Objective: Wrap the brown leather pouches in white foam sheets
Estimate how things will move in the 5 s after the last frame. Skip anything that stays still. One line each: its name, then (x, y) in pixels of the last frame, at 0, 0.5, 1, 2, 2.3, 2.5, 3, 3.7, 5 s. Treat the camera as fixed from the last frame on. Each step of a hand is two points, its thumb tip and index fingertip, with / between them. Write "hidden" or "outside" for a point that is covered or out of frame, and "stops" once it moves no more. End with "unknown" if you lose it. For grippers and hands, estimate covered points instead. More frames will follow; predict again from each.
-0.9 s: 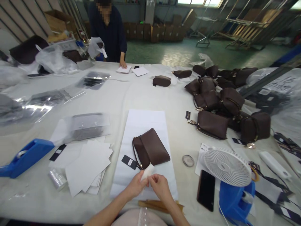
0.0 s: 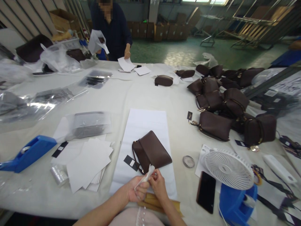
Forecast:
brown leather pouch: (152, 151) (153, 155) (146, 150) (147, 149) (146, 151) (145, 152) (147, 151) (151, 151) (148, 144)
large white foam sheet: (146, 154) (146, 154) (146, 154) (146, 154) (146, 154) (146, 154) (146, 154) (149, 140) (146, 151)
small white foam sheet: (147, 175) (143, 180) hidden hidden hidden (117, 156) stops
left hand: (147, 176)/(147, 181) (139, 178)/(138, 174) (147, 166)/(137, 151) (125, 154)/(129, 147) (130, 160)/(132, 146) (135, 167)/(139, 151) (134, 159)/(141, 150) (133, 165)/(145, 153) (141, 161)/(142, 149)
right hand: (149, 176)/(152, 175) (175, 171)/(174, 171) (156, 161)/(156, 151) (158, 152)/(163, 146) (157, 153)/(160, 149) (167, 158)/(168, 155) unknown

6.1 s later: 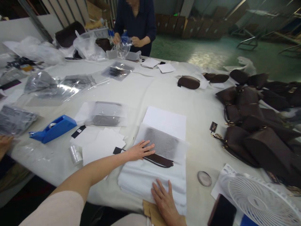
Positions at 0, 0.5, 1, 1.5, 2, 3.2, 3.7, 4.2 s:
brown leather pouch: (160, 148) (160, 148) (160, 148) (160, 151) (159, 152) (151, 147) stops
large white foam sheet: (156, 160) (157, 159) (159, 150) (160, 151) (159, 151) (148, 147) stops
left hand: (143, 158)/(154, 152) (142, 155)/(154, 155) (153, 158)/(154, 156) (153, 144)/(152, 143) (153, 139)/(149, 140) (149, 153)/(160, 148) stops
right hand: (158, 195)/(151, 190) (160, 190)/(155, 192) (168, 160)/(165, 163) (171, 146)/(169, 149) (170, 143)/(170, 147) outside outside unknown

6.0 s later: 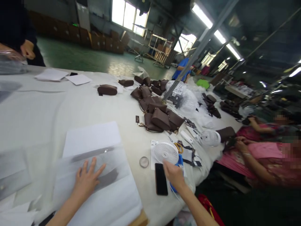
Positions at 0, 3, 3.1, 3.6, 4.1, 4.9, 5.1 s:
brown leather pouch: (96, 168) (107, 161) (107, 161) (110, 162) (109, 163) (101, 166) (101, 164)
large white foam sheet: (93, 171) (106, 162) (106, 162) (104, 165) (106, 164) (100, 166) (99, 165)
left hand: (93, 179)/(104, 164) (105, 171)/(104, 152) (107, 171)/(105, 151) (113, 169)/(109, 149) (114, 172)/(109, 153) (88, 190)/(93, 191) (92, 172)/(95, 171)
right hand: (175, 161)/(173, 158) (153, 140)/(153, 141) (133, 142)/(134, 143) (95, 149)/(97, 151) (96, 140)/(101, 138) (106, 151)/(106, 143) (108, 148)/(108, 141)

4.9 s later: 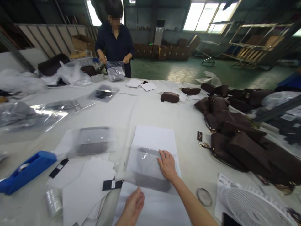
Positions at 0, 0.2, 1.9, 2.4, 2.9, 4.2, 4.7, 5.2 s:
brown leather pouch: (151, 169) (151, 168) hidden hidden (94, 143) stops
brown leather pouch: (247, 153) (247, 153) (247, 153) (245, 152) (243, 151) (157, 200) (157, 180) (150, 171)
large white foam sheet: (150, 169) (150, 168) hidden hidden (94, 142) stops
left hand: (138, 185)/(141, 188) (144, 171)/(146, 171) unknown
right hand: (159, 158)/(159, 150) (161, 157)/(161, 149) (238, 156)/(234, 160) unknown

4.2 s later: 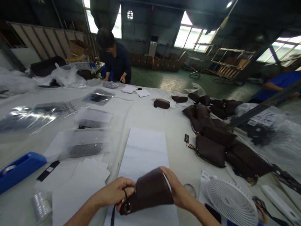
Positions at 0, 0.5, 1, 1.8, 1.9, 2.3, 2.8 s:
brown leather pouch: (150, 190) (149, 178) (143, 170) (143, 171) (139, 171) stops
small white foam sheet: hidden hidden hidden hidden hidden (78, 184) (85, 183)
left hand: (135, 190)/(138, 194) (133, 207)/(136, 184) (142, 193)/(138, 195) (149, 193)/(145, 198) (149, 192)/(145, 196) (144, 189)/(145, 188) (87, 178)/(79, 165)
right hand: (165, 191)/(160, 167) (165, 185)/(164, 182) (159, 173)/(160, 167) (155, 181)/(160, 172) (152, 175)/(155, 167) (146, 186)/(146, 193) (143, 188)/(144, 195)

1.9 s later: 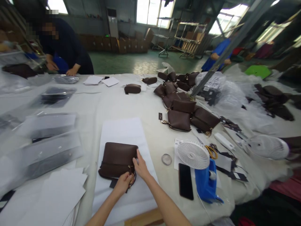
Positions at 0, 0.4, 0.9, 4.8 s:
brown leather pouch: (119, 160) (119, 159) (123, 159) (113, 167)
small white foam sheet: hidden (50, 202) (62, 196) (176, 165)
left hand: (134, 173)/(133, 178) (129, 173)/(131, 172) (66, 189)/(51, 182) (125, 182)/(122, 182)
right hand: (135, 158)/(137, 150) (130, 169)/(132, 175) (128, 173)/(131, 178) (182, 161)/(179, 165)

